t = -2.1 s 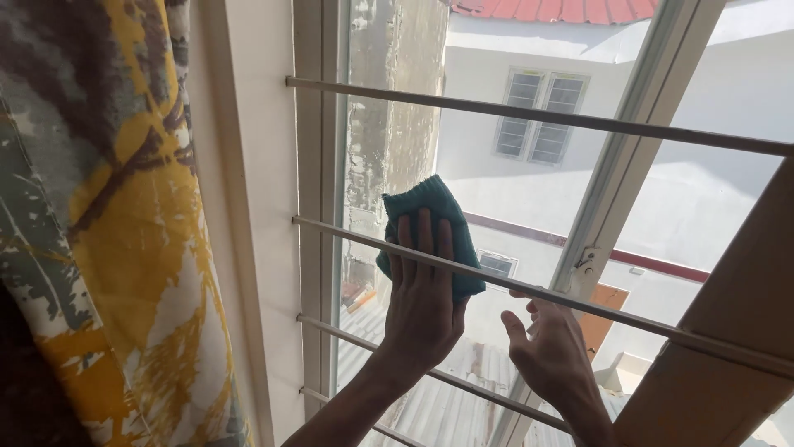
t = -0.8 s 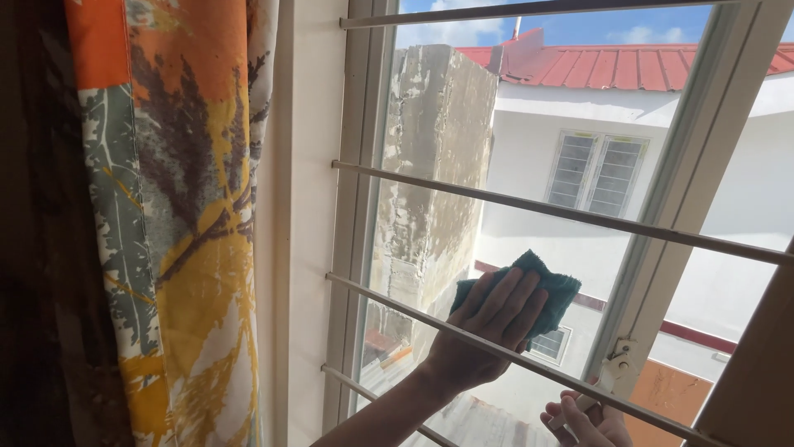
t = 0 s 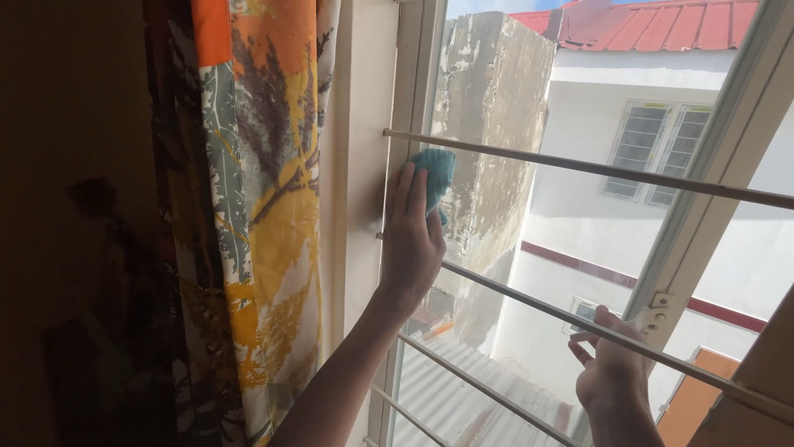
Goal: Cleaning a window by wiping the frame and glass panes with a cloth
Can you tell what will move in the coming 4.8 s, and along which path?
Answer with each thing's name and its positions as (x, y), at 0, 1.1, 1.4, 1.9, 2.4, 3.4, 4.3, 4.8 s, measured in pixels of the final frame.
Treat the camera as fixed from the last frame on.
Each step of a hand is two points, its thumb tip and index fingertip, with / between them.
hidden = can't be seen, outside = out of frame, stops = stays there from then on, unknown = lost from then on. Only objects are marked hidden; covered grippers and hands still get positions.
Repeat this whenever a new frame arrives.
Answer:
teal cleaning cloth: (431, 181) (436, 44) (427, 130) (429, 71) (432, 58) (434, 59) outside outside
white-framed casement window sash: (519, 255) (498, 226) (499, 231) (502, 232) (502, 233) (506, 231) (509, 232) (520, 214)
left hand: (429, 212)/(423, 174) (437, 65)/(424, 24) (453, 142)/(441, 104) (469, 87)/(441, 42) (469, 62)/(441, 21) (468, 77)/(446, 35) outside outside
right hand: (601, 340)/(603, 313) (579, 292)/(581, 271) (575, 290)/(585, 279) (584, 290)/(581, 285) (590, 292)/(584, 281) (594, 289)/(599, 291) (599, 298)/(592, 290) (593, 309)/(602, 298)

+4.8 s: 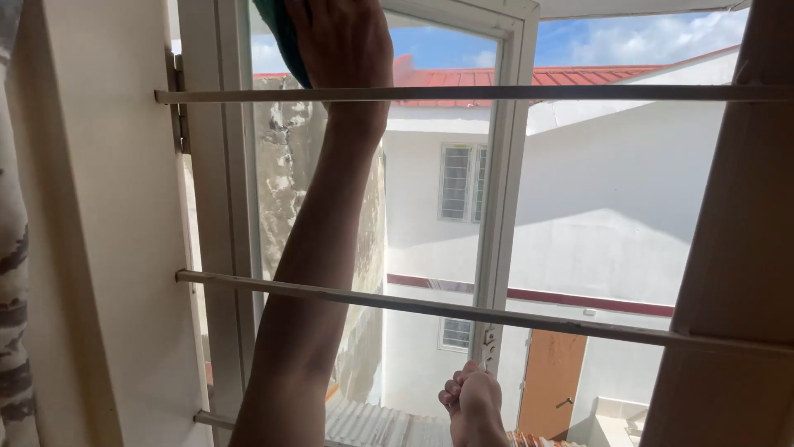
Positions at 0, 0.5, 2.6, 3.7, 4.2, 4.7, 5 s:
teal cleaning cloth: (288, 31) (520, 29) hidden (291, 172) (450, 157) (460, 188) (307, 219)
white-framed casement window sash: (372, 317) (372, 338) (378, 328) (386, 336) (397, 343) (401, 350) (409, 359)
left hand: (404, 16)/outside (555, 40)/(562, 10) unknown
right hand: (463, 395)/(468, 381) (472, 390)/(468, 391) (472, 407)/(478, 394) (481, 416)/(487, 401) (508, 421)/(501, 423) (508, 441)/(506, 426) outside

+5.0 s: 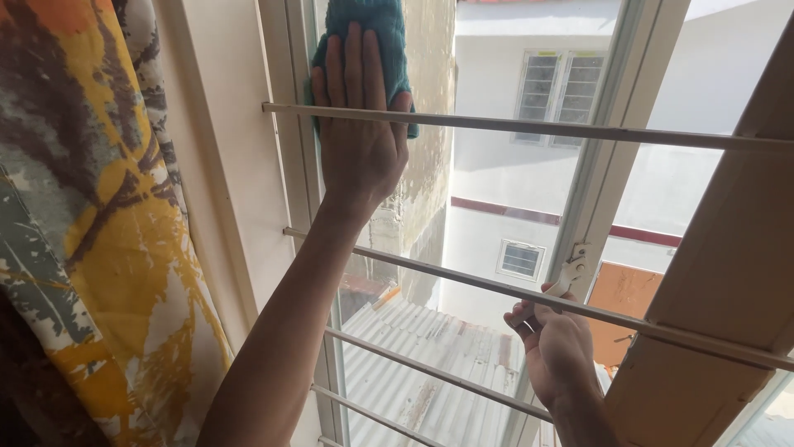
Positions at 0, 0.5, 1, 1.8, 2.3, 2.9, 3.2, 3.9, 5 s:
teal cleaning cloth: (362, 60) (489, 59) (518, 87) (573, 137) (481, 148) (530, 120) (564, 168) (310, 190) (554, 234)
white-framed casement window sash: (453, 217) (451, 225) (454, 227) (450, 231) (449, 233) (451, 231) (455, 236) (443, 240) (454, 234)
left hand: (407, 91)/(377, 39) (540, 97)/(527, 32) (534, 140)/(536, 78) (544, 177)/(620, 146) (480, 209)/(498, 147) (551, 182)/(557, 111) (538, 227)/(582, 166) (325, 218)/(302, 180) (553, 275)/(585, 246)
right hand: (538, 307)/(534, 296) (549, 323)/(542, 318) (552, 325)/(546, 320) (547, 324)/(544, 327) (550, 325)/(549, 318) (550, 327)/(548, 319) (550, 328)/(548, 320) (550, 338)/(546, 326) (555, 335)/(550, 319)

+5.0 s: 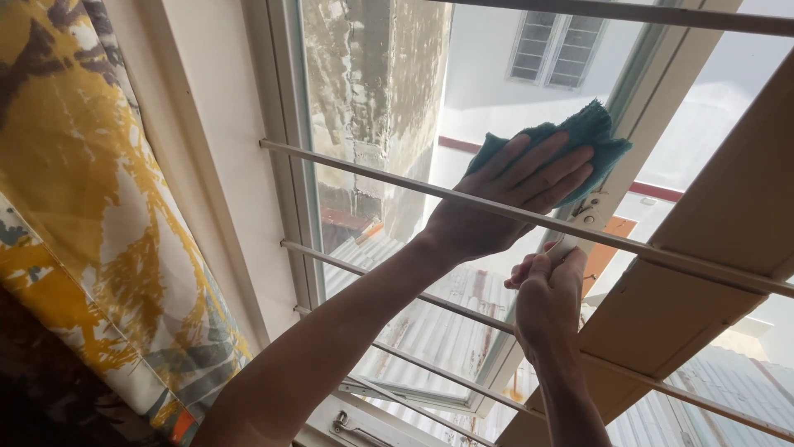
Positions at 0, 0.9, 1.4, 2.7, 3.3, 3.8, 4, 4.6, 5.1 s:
teal cleaning cloth: (556, 156) (525, 156) (368, 166) (499, 207) (530, 210) (340, 183) (353, 313) (440, 225) (478, 254)
white-framed casement window sash: (449, 155) (440, 164) (445, 164) (444, 170) (444, 168) (443, 167) (446, 166) (435, 166) (445, 165)
left hand: (549, 201)/(588, 169) (522, 204)/(551, 163) (408, 217)/(390, 163) (455, 225)/(509, 220) (492, 234)/(553, 215) (344, 225)/(334, 196) (348, 334)/(343, 310) (478, 249)/(461, 217) (480, 274)/(502, 257)
right hand: (543, 260)/(540, 245) (547, 260)/(542, 254) (549, 266)/(541, 260) (542, 262)/(548, 249) (542, 267)/(550, 253) (540, 266)/(550, 250) (540, 263)/(548, 247) (540, 271)/(557, 248) (541, 268)/(557, 245)

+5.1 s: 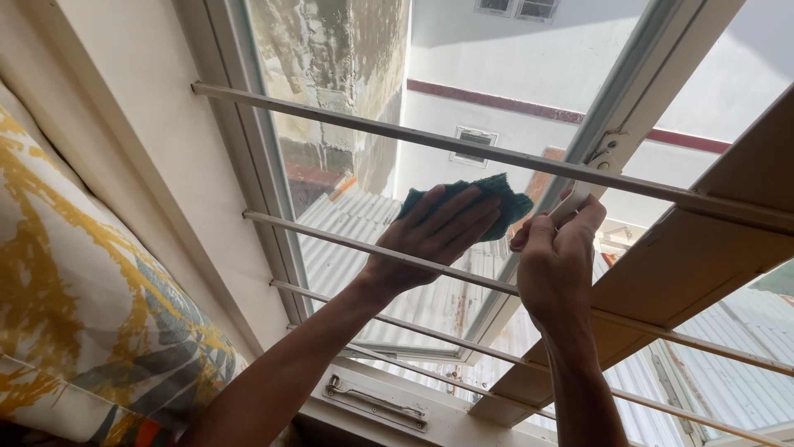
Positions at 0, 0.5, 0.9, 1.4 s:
teal cleaning cloth: (471, 209) (461, 219) (310, 207) (377, 143)
left hand: (475, 230)/(499, 211) (458, 242)/(480, 222) (352, 224)/(304, 198) (423, 171)/(386, 140)
right hand: (545, 220)/(561, 192) (544, 220)/(560, 193) (545, 226)/(562, 198) (550, 222)/(553, 208)

